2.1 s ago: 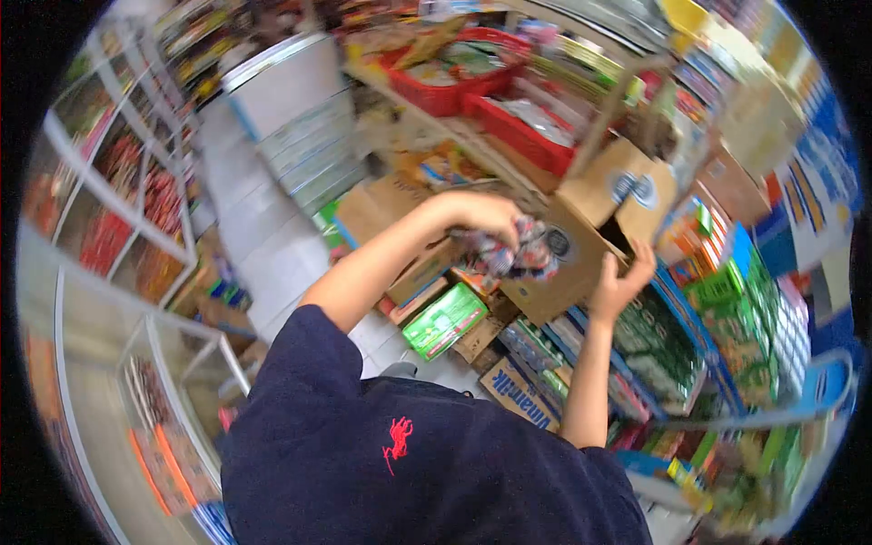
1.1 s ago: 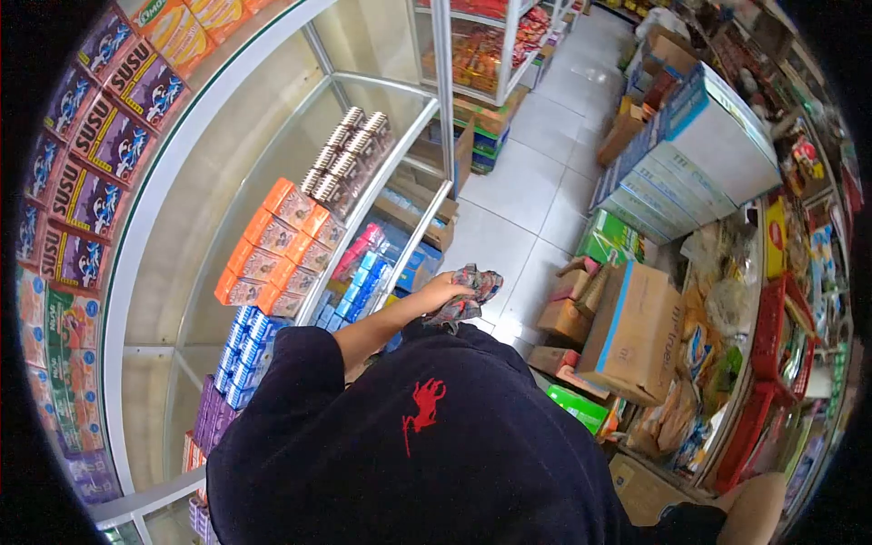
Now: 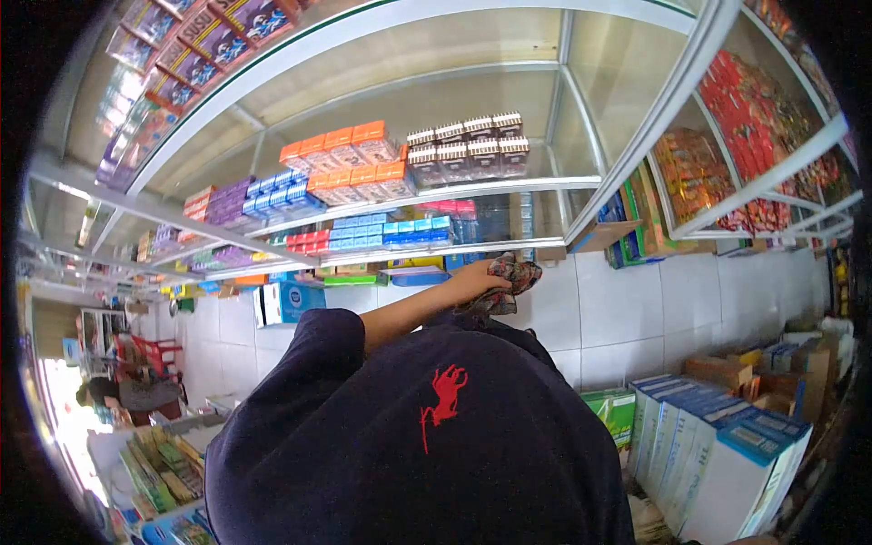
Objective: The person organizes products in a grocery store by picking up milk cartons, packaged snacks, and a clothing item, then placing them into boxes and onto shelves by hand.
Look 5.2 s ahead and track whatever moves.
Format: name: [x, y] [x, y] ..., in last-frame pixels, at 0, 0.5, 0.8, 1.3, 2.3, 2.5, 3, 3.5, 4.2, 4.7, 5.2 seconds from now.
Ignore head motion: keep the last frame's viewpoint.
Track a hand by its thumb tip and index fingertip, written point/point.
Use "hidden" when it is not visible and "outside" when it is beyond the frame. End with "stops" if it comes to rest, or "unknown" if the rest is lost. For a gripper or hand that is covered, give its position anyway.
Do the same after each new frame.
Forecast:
multicolored patterned cloth: [505, 282] [504, 242] [514, 212] [551, 156] [544, 129] [544, 128] [543, 126] [544, 127] [537, 97] [541, 114] [540, 102]
left hand: [509, 285]/[509, 276] [496, 231]/[515, 230] [474, 215]/[498, 202] [511, 217]/[516, 189] [290, 349]/[317, 318] [303, 351]/[327, 319] [312, 347]/[336, 316] [332, 339]/[356, 309] [350, 313]/[365, 287] [354, 311]/[367, 288] [303, 383]/[310, 363]
right hand: outside [521, 245]/[523, 196] [515, 213]/[526, 178] [549, 160]/[552, 135] [544, 128]/[541, 110] [544, 130]/[543, 108] [544, 129]/[545, 107] [542, 130]/[545, 109] [539, 90]/[544, 80] [538, 115]/[546, 91] [541, 98]/[544, 80]

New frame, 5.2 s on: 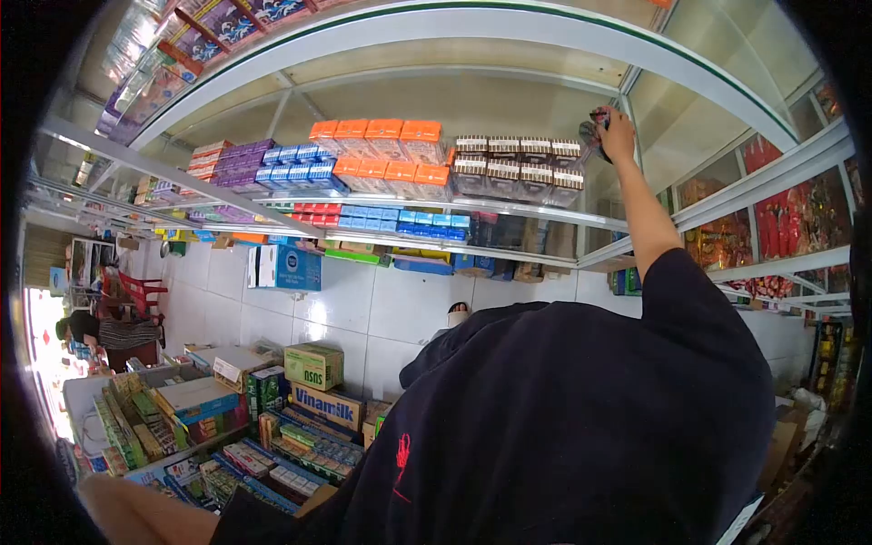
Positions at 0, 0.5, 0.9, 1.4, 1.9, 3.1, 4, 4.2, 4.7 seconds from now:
multicolored patterned cloth: [595, 131] [600, 171] [600, 156] [601, 164] [604, 187] [589, 131] [463, 110] [526, 91] [558, 111]
left hand: [373, 478]/[388, 467] [506, 241]/[512, 234] [506, 235]/[519, 207] [689, 498]/[713, 474] [611, 356]/[615, 349] [505, 231]/[517, 207] stops
right hand: [598, 127]/[606, 109] [596, 176]/[615, 153] [597, 161]/[608, 139] [598, 171]/[609, 152] [600, 190]/[616, 170] [586, 125]/[604, 110] [468, 122]/[437, 103] [523, 100]/[499, 75] [559, 118]/[554, 94]

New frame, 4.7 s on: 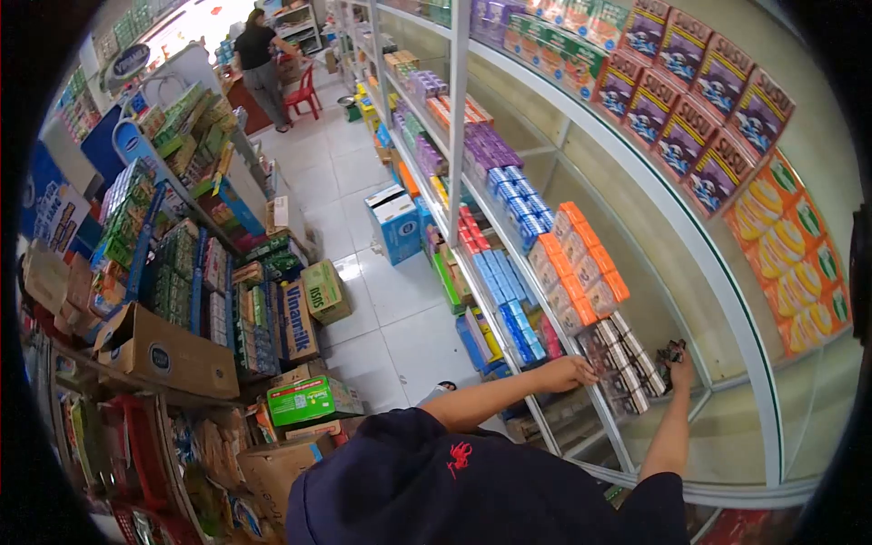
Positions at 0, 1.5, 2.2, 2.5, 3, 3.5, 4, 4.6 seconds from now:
multicolored patterned cloth: [669, 360] outside outside hidden hidden hidden hidden hidden
left hand: [574, 385]/[591, 385] outside outside unknown
right hand: [665, 363]/[678, 347] outside outside unknown

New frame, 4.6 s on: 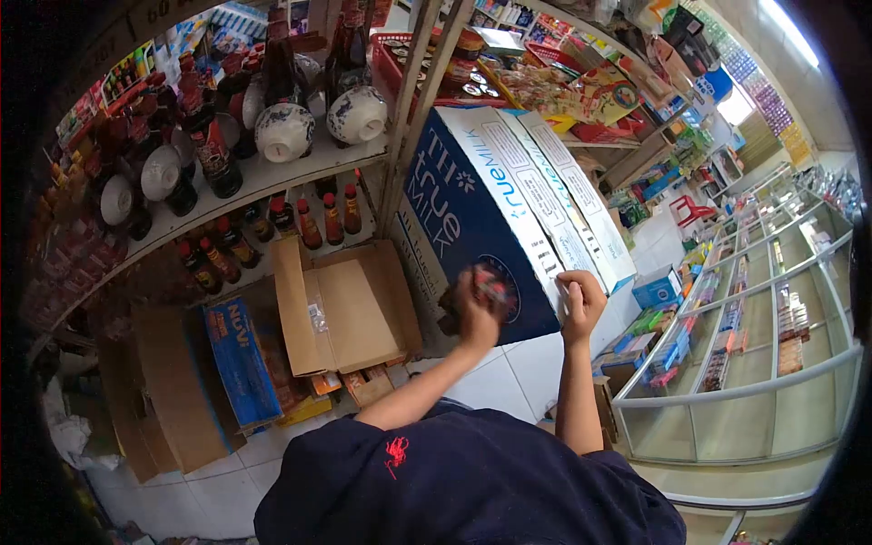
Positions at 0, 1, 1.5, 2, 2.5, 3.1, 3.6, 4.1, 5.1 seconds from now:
multicolored patterned cloth: [478, 300] [468, 205] [497, 317] [477, 294] [417, 178] [400, 177] [446, 261] [426, 235] [568, 267]
left hand: [505, 297]/[480, 272] [485, 209]/[459, 187] [518, 324]/[503, 301] [487, 275]/[469, 257] [425, 178]/[421, 169] [412, 177]/[413, 172] [464, 268]/[452, 255] [432, 225]/[414, 209] [632, 256]/[603, 176]
right hand: [573, 284]/[564, 279] [580, 288]/[570, 285] [582, 288]/[571, 287] [581, 290]/[569, 289] [581, 291]/[571, 290] [576, 293]/[573, 294] [580, 295]/[576, 294] [580, 294]/[575, 294] [593, 268]/[608, 255]

